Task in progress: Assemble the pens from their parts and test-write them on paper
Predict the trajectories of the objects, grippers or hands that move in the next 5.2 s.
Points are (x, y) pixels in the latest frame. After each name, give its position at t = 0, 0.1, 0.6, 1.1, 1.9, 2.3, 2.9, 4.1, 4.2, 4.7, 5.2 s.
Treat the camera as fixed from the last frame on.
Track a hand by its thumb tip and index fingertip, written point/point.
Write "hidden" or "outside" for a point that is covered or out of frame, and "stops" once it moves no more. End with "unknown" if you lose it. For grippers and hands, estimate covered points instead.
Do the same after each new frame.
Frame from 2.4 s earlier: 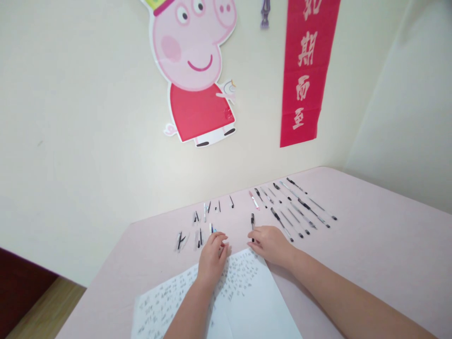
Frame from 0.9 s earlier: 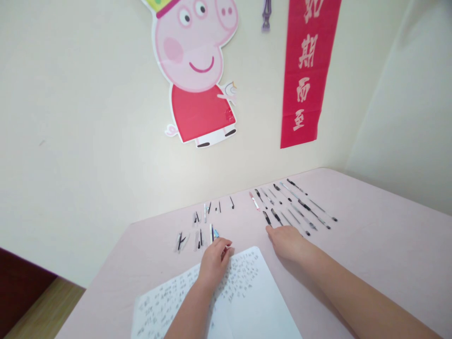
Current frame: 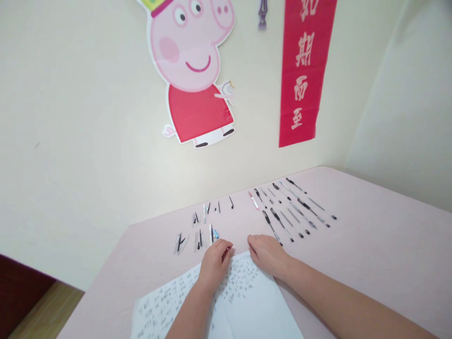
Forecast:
black ink refill: (231, 202) (231, 202) (231, 201) (228, 203) (235, 211) (236, 211) (236, 212) (236, 212) (238, 213) (231, 212) (234, 235)
clear pen barrel: hidden hidden hidden hidden hidden hidden (219, 234) (221, 240) (220, 241) (205, 234) (206, 235)
left hand: (232, 249)/(235, 249) (232, 249)/(235, 249) (231, 248)/(234, 248) (230, 248)/(234, 248) (230, 248)/(234, 248) (230, 249)/(234, 248) (220, 239)/(226, 240) (226, 238)/(229, 242) (225, 238)/(228, 241) (206, 232)/(210, 233) (205, 233)/(209, 234)
right hand: (253, 247)/(252, 247) (252, 244)/(251, 245) (234, 218)/(229, 212) (229, 215)/(226, 210) (236, 226)/(234, 225) (237, 227)/(234, 224) (224, 236)/(219, 230) (247, 222)/(246, 222) (248, 222)/(247, 223) (245, 224)/(244, 227) (260, 238)/(260, 237)

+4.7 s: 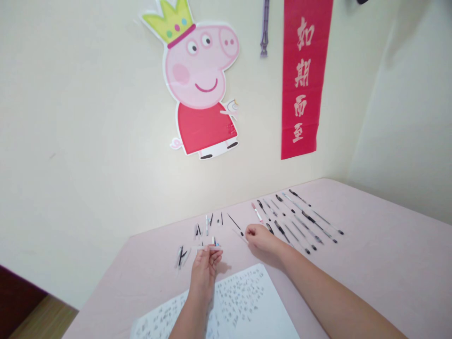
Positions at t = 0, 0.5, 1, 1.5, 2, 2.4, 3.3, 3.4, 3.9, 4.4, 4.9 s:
black ink refill: (235, 224) (239, 250) (238, 251) (234, 249) (223, 251) (219, 251) (219, 251) (219, 251) (217, 251) hidden hidden
clear pen barrel: (208, 248) (209, 249) (210, 249) (211, 248) (215, 250) stops
left hand: (210, 245)/(213, 247) (208, 246)/(212, 248) (211, 246)/(214, 249) (216, 247)/(217, 248) (223, 251)/(223, 249) (225, 253)/(226, 251) (224, 252)/(225, 252) (224, 251)/(225, 252) (222, 250)/(222, 252) stops
right hand: (249, 238)/(248, 241) (265, 254)/(265, 252) (265, 254)/(264, 253) (260, 252)/(263, 251) (249, 258)/(252, 256) (244, 261)/(246, 260) (239, 260)/(241, 257) (239, 260)/(241, 257) (237, 257)/(241, 253) (247, 238)/(240, 233) (247, 238)/(240, 235)

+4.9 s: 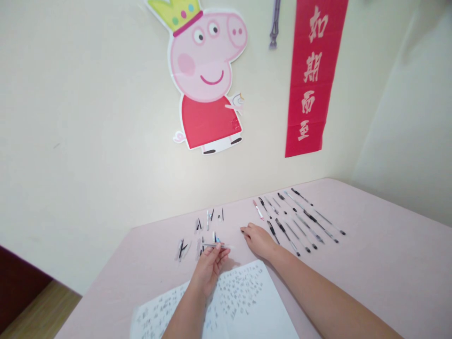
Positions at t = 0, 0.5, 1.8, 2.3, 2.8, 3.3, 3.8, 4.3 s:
small black pen end cap: (242, 231) (247, 232) (237, 236) (232, 239) stops
right hand: (247, 234)/(240, 231) (248, 235)/(243, 230) (238, 240)/(235, 238) (233, 243)/(232, 239) (232, 243)/(232, 241) stops

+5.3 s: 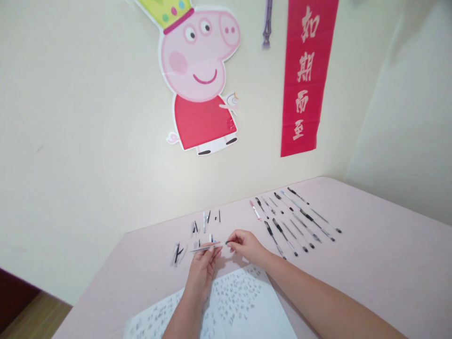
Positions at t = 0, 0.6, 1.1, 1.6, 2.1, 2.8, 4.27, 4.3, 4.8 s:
right hand: (226, 245)/(228, 244) (227, 244)/(228, 245) (226, 244)/(229, 247) (226, 241)/(230, 252) (227, 244)/(228, 249) (228, 245)/(227, 245) (229, 244)/(231, 253) (228, 243)/(231, 253) (228, 241)/(229, 246)

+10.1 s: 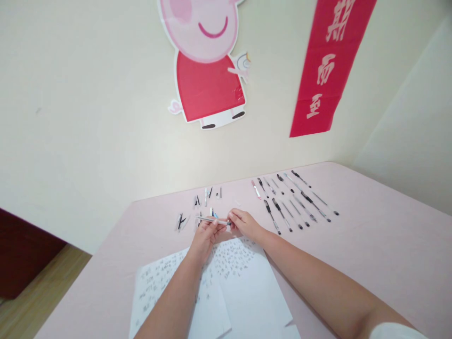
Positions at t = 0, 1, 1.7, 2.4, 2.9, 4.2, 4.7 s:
clear pen barrel: (215, 220) (241, 224) (237, 230) (243, 218) (253, 234) (250, 241) (250, 241)
small black pen end cap: (229, 223) (242, 239) (237, 246) (254, 215) (265, 224) (259, 231) (259, 231)
left hand: (219, 221)/(219, 221) (226, 229)/(228, 237) (222, 261)/(219, 273) (218, 251)/(220, 263) (220, 262)/(228, 258) (216, 268)/(231, 263) (216, 268)/(231, 263)
right hand: (229, 215)/(228, 222) (240, 224)/(232, 218) (234, 226)/(237, 225) (233, 216)/(230, 221) (239, 245)/(238, 246) (246, 253)/(242, 254) (246, 252)/(242, 254)

